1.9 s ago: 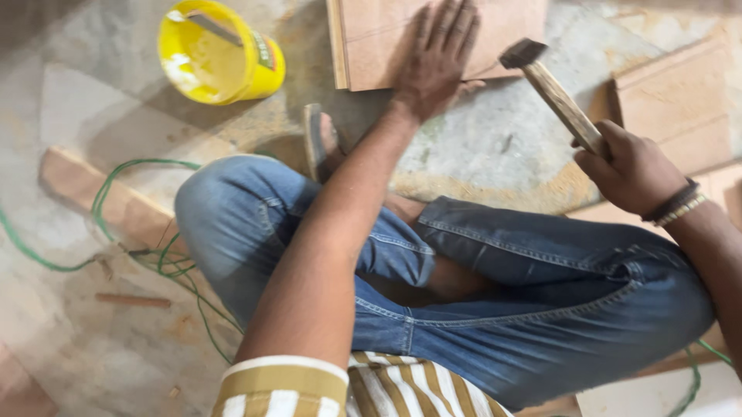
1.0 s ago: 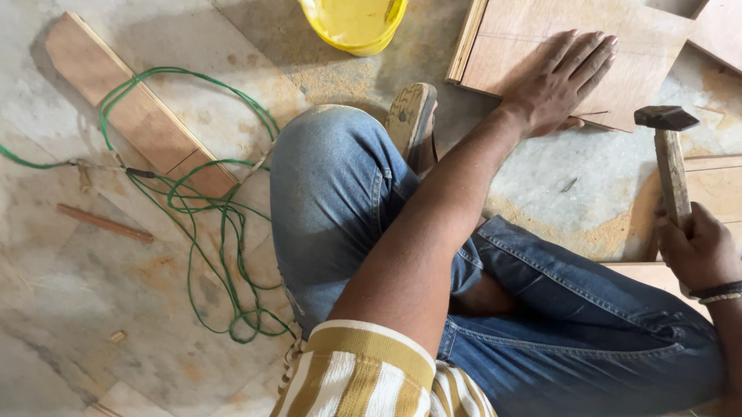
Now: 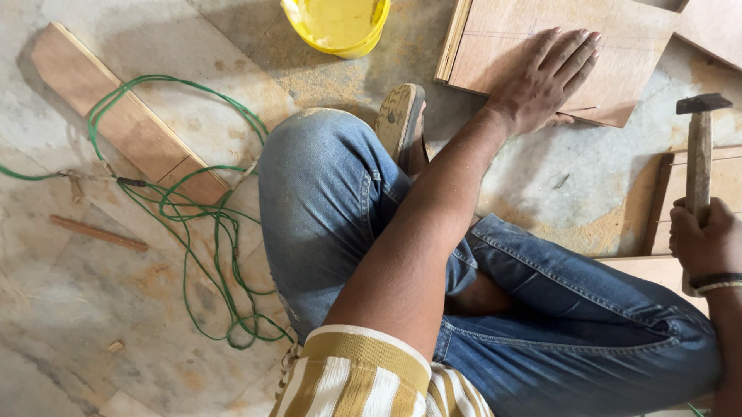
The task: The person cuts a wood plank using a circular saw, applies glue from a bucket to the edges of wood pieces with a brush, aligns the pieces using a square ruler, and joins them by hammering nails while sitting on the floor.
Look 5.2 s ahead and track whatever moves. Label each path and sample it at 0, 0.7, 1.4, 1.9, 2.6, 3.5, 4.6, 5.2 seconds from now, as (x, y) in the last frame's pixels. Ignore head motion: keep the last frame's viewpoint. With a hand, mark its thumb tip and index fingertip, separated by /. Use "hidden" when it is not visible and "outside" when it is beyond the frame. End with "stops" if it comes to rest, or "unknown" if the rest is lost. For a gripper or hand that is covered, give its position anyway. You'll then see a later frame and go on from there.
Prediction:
wooden-handled hammer: (699, 160) (614, 197) (614, 197) (614, 197) (614, 197) (614, 197) (614, 197) (608, 167)
stacked rectangular plywood boards: (554, 51) (534, 57) (538, 58) (537, 60) (535, 69) (537, 70) (540, 69) (545, 63)
left hand: (570, 115)/(590, 55) (471, 9)/outside (462, 30)/(433, 19) (456, 31)/(427, 21) (447, 40)/(423, 42) (444, 41)/(415, 30) (518, 112)/(557, 55) (527, 133)/(560, 55)
right hand: (675, 208)/(676, 215) (628, 161)/(651, 147) (561, 148)/(594, 104) (556, 151)/(582, 108) (553, 135)/(565, 122) (552, 129)/(564, 120) (562, 129)/(576, 119) (609, 209)/(619, 212)

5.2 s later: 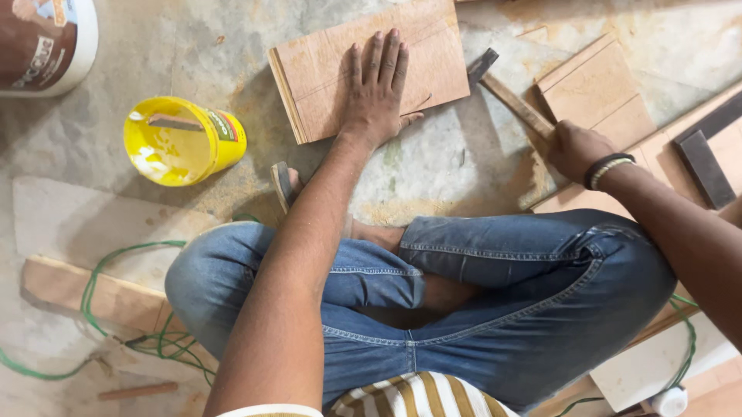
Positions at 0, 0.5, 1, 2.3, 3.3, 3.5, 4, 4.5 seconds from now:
wooden-handled hammer: (518, 107) (480, 126) (487, 112) (486, 119) (516, 56) (518, 42) (516, 65) (502, 61)
stacked rectangular plywood boards: (371, 67) (360, 69) (360, 69) (360, 69) (360, 69) (360, 69) (371, 58) (378, 53)
left hand: (423, 117)/(403, 42) (416, 107)/(397, 42) (421, 114)/(399, 41) (423, 114)/(403, 46) (424, 112)/(404, 45) (385, 70)/(343, 29) (291, 46)/(290, 56) (290, 47)/(287, 57)
right hand: (545, 144)/(560, 140) (517, 167)/(530, 168) (534, 152)/(546, 152) (527, 148)/(546, 161) (539, 121)/(555, 134) (531, 99)/(546, 109) (529, 105)/(544, 101) (457, 84)/(471, 75)

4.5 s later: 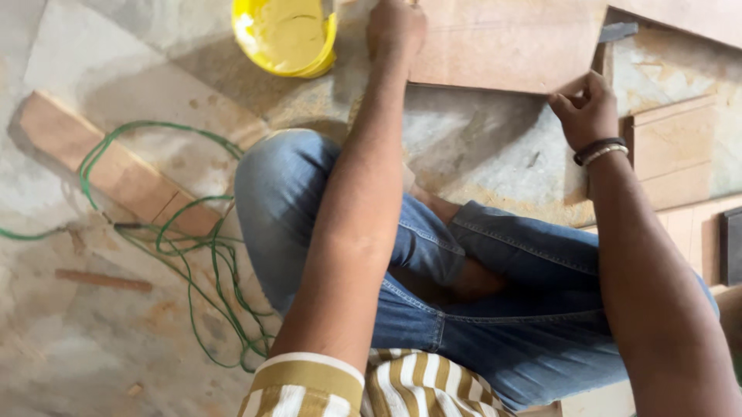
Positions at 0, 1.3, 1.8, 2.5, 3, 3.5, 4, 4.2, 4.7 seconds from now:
wooden-handled hammer: (605, 63) (605, 63) (605, 63) (605, 63) (616, 91) (573, 82) (502, 91) (500, 92) (523, 96)
stacked rectangular plywood boards: (508, 35) (513, 14) (520, 13) (532, 13) stops
thin metal nail: (534, 159) hidden (548, 152) (531, 88) (481, 59) (475, 56) (477, 50) (475, 50) (482, 65)
left hand: outside/(404, 5) (429, 64)/(411, 17) (430, 61)/(413, 18) (502, 84)/(499, 84) (471, 56)/(465, 54) (475, 54)/(465, 54) (475, 52)/(468, 50) (472, 50)/(466, 50) (455, 62)/(436, 18)
right hand: (555, 97)/(570, 94) (528, 165)/(540, 156) (530, 158)/(531, 156) (586, 110)/(602, 104) (623, 125)/(629, 125) (557, 151)/(553, 135) (500, 154)/(510, 150) (503, 153)/(511, 145) (512, 165)/(513, 143)

